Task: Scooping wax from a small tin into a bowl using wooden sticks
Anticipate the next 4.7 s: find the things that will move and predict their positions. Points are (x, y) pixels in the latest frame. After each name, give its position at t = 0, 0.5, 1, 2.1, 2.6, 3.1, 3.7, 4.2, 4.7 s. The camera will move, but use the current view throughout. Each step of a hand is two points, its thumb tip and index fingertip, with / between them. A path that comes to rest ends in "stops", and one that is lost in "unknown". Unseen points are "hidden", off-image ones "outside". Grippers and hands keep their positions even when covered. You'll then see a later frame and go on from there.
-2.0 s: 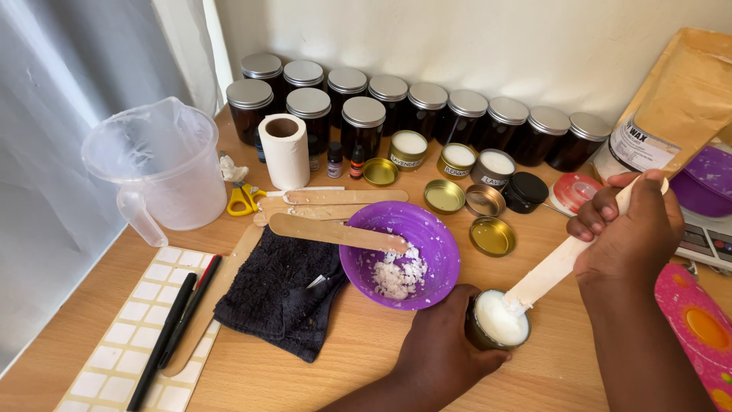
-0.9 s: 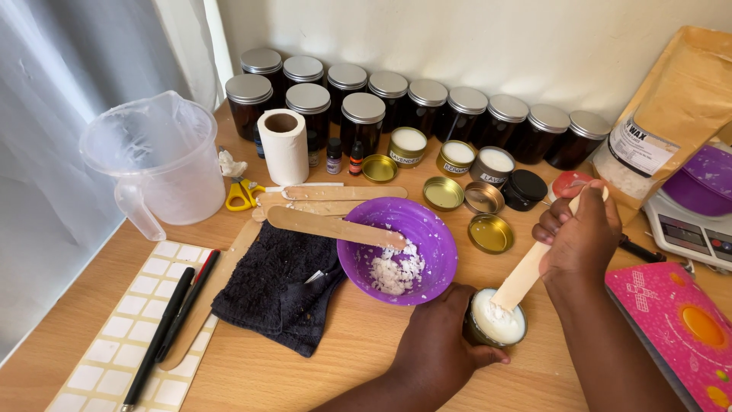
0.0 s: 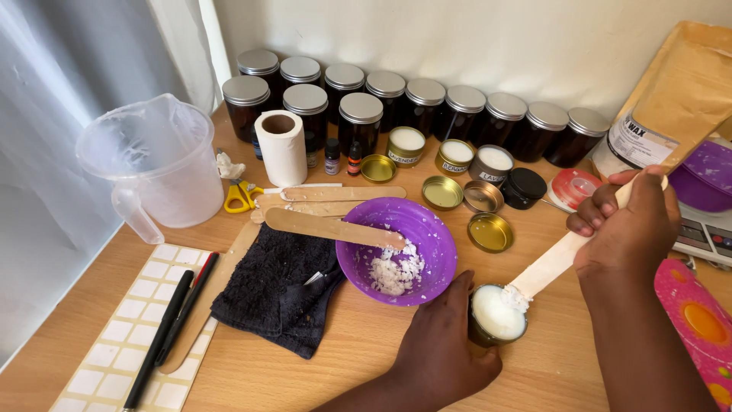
pale wide wooden stick: (581, 239) (559, 243) (537, 253) (578, 238) (546, 248) (585, 236) (589, 237) (570, 239) (547, 249)
left hand: (494, 353)/(467, 272) (495, 351)/(490, 296) (494, 352)/(497, 297) (504, 353)/(484, 298) (504, 355)/(490, 295) (507, 361)/(477, 285) (502, 354)/(487, 294) (502, 355)/(489, 291) (496, 350)/(477, 279)
right hand: (645, 174)/(619, 185) (620, 177)/(593, 196) (581, 191)/(566, 203) (647, 165)/(611, 187) (582, 193)/(576, 201) (650, 157)/(618, 182) (676, 162)/(628, 187) (641, 177)/(604, 196) (605, 176)/(579, 201)

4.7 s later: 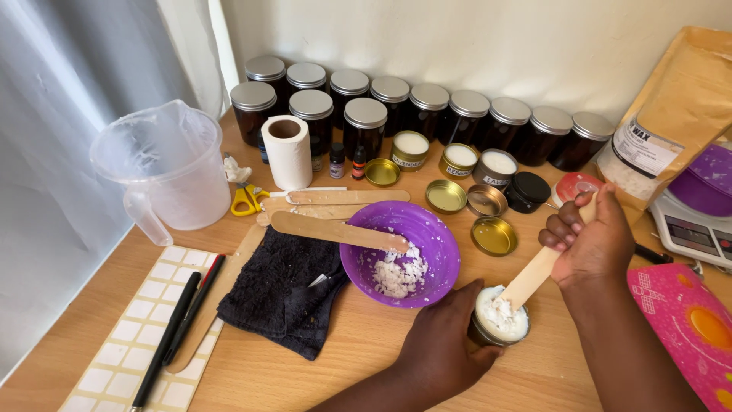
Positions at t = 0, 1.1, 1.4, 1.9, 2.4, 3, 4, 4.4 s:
pale wide wooden stick: (550, 252) (575, 244) (580, 241) (577, 241) (573, 243) (562, 250) (562, 251) (548, 242)
left hand: (499, 353)/(481, 282) (503, 353)/(486, 283) (500, 352)/(477, 281) (488, 351)/(479, 283) (502, 353)/(477, 284) (499, 352)/(485, 298) (504, 352)/(489, 302) (503, 354)/(492, 300)
right hand: (608, 180)/(582, 205) (680, 183)/(619, 209) (676, 169)/(620, 204) (673, 172)/(614, 201) (650, 170)/(597, 206) (634, 187)/(578, 224) (648, 183)/(598, 212) (614, 169)/(574, 199)

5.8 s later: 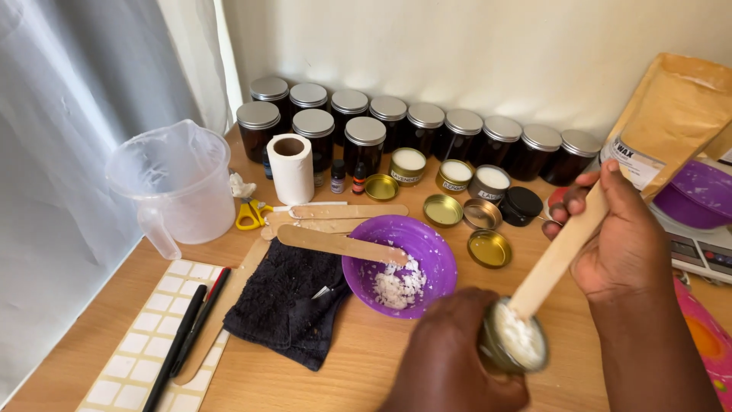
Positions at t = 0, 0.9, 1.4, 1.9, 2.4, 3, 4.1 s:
small metal tin of white wax: (514, 336) (411, 220) (414, 217) (419, 220) (414, 214) (406, 211) (509, 387)
pale wide wooden stick: (562, 250) (514, 239) (509, 258) (528, 253) (515, 254) (518, 252) (498, 274)
left hand: (510, 368)/(506, 307) (398, 260)/(428, 194) (405, 257)/(429, 201) (402, 220)/(440, 203) (397, 228)/(435, 190) (386, 219)/(423, 187) (498, 397)/(488, 371)
right hand: (609, 162)/(584, 187) (514, 222)/(512, 247) (502, 238)/(496, 261) (521, 229)/(509, 252) (509, 240)/(505, 262) (520, 232)/(512, 252) (493, 277)/(491, 270)

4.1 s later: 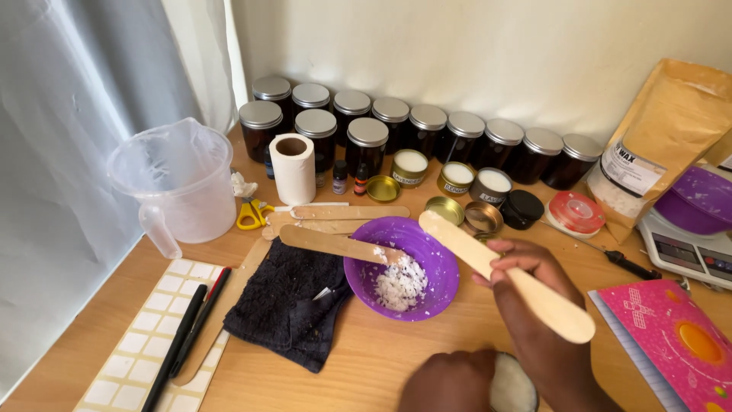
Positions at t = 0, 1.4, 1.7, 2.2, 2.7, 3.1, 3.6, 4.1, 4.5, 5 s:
pale wide wooden stick: (502, 272) (427, 317) (409, 319) (449, 301) (424, 316) (443, 298) (452, 307) (460, 310) (478, 307) (463, 307)
tan wide wooden stick: (342, 246) (319, 249) (327, 249) (330, 241) (337, 262) (320, 267) (367, 264) (356, 255) (347, 253) (341, 254)
left hand: (499, 396)/(490, 369) (283, 232)/(309, 240) (287, 234)/(314, 246) (296, 224)/(319, 226) (308, 259)/(312, 269) (284, 268)/(287, 282) (319, 235)/(345, 256) (319, 241)/(345, 253) (307, 237)/(338, 249) (299, 239)/(327, 248)
right hand: (497, 275)/(495, 268) (424, 336)/(419, 290) (410, 351)/(408, 304) (444, 325)/(439, 272) (429, 353)/(422, 299) (443, 325)/(426, 283) (441, 324)/(427, 295) (449, 323)/(433, 303) (466, 320)/(453, 294) (454, 321)/(438, 301)

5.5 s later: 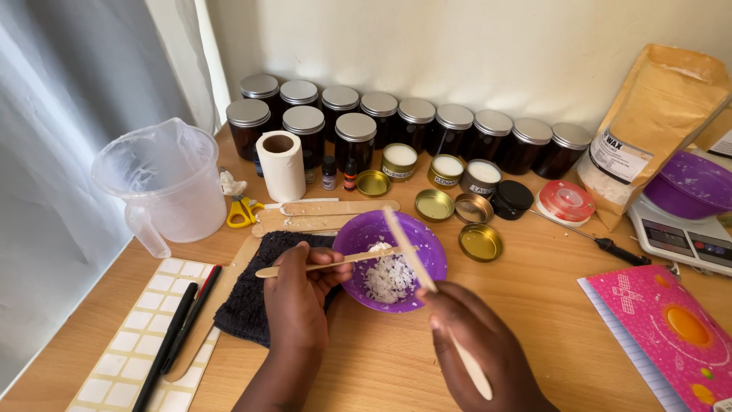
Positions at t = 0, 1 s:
pale wide wooden stick: (436, 300) (471, 275)
tan wide wooden stick: (333, 261) (333, 281)
left hand: (303, 246)/(326, 262) (295, 254)/(329, 290)
right hand: (435, 328)/(418, 293) (463, 285)/(459, 267)

